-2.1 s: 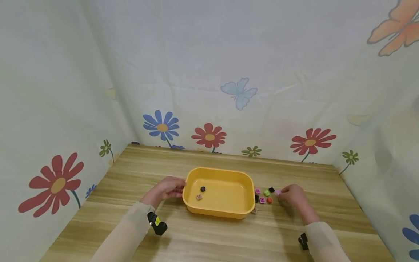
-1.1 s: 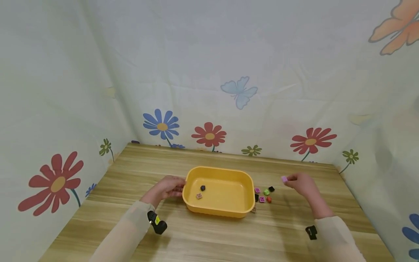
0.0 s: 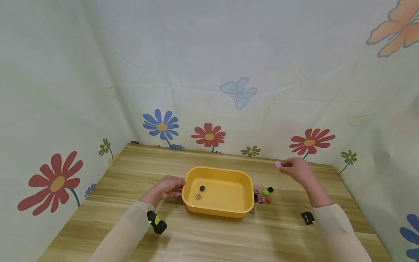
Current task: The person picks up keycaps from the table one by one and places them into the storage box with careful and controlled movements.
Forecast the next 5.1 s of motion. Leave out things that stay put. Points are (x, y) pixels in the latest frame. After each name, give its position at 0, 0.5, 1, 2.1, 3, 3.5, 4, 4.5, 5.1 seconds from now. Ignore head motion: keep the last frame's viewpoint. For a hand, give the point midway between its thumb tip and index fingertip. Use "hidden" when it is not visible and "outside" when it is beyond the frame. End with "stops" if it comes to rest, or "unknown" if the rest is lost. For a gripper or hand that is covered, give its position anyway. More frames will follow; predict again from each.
light pink oblong keycap: (278, 165) (271, 160) (260, 156) (236, 156) (217, 163) (211, 170) (209, 175) (209, 179) (209, 183)
right hand: (273, 166) (264, 161) (255, 157) (232, 158) (213, 164) (209, 171) (207, 177) (207, 179) (206, 181)

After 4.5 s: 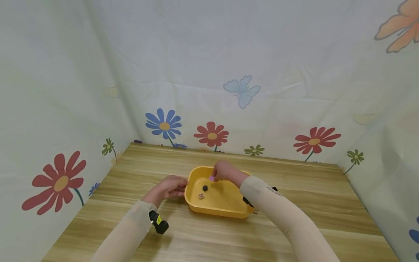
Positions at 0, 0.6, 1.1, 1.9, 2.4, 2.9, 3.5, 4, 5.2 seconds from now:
right hand: (210, 178) (209, 181) (212, 181) (214, 180) (213, 173) (218, 171) (238, 176) (251, 187) (253, 207)

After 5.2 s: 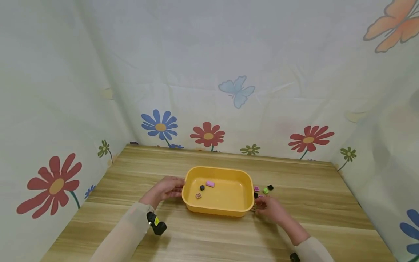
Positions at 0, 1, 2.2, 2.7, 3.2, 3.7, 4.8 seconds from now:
beige square keycap: (253, 209) (254, 209) (263, 191) (260, 179) (248, 169) (234, 166) (203, 170)
right hand: (249, 205) (249, 207) (258, 189) (254, 179) (243, 169) (230, 167) (200, 170)

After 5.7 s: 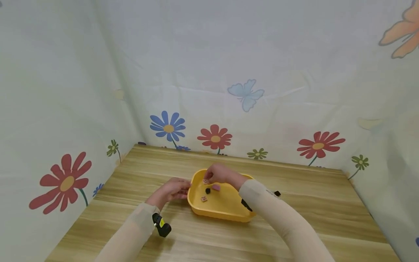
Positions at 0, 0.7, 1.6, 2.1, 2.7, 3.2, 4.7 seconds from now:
right hand: (202, 180) (199, 184) (197, 186) (200, 181) (209, 172) (226, 173) (268, 197)

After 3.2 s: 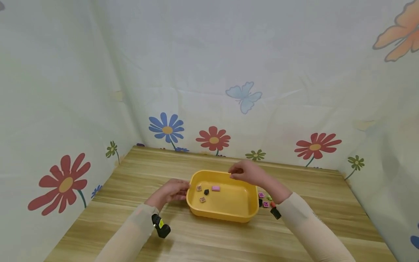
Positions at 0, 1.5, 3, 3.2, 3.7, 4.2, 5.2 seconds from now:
red keycap: (273, 205) (273, 205) (273, 204) (273, 205) (275, 200) (276, 190) (254, 172)
right hand: (225, 174) (266, 198) (266, 202) (267, 202) (270, 198) (270, 188) (248, 172)

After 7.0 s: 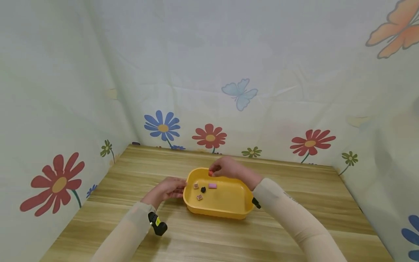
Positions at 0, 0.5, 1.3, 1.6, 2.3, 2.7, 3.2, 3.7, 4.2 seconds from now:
red keycap: (211, 173) (202, 180) (194, 189) (193, 191) (191, 194) (191, 197) (192, 199) stops
right hand: (207, 173) (198, 179) (190, 189) (189, 190) (187, 193) (188, 196) stops

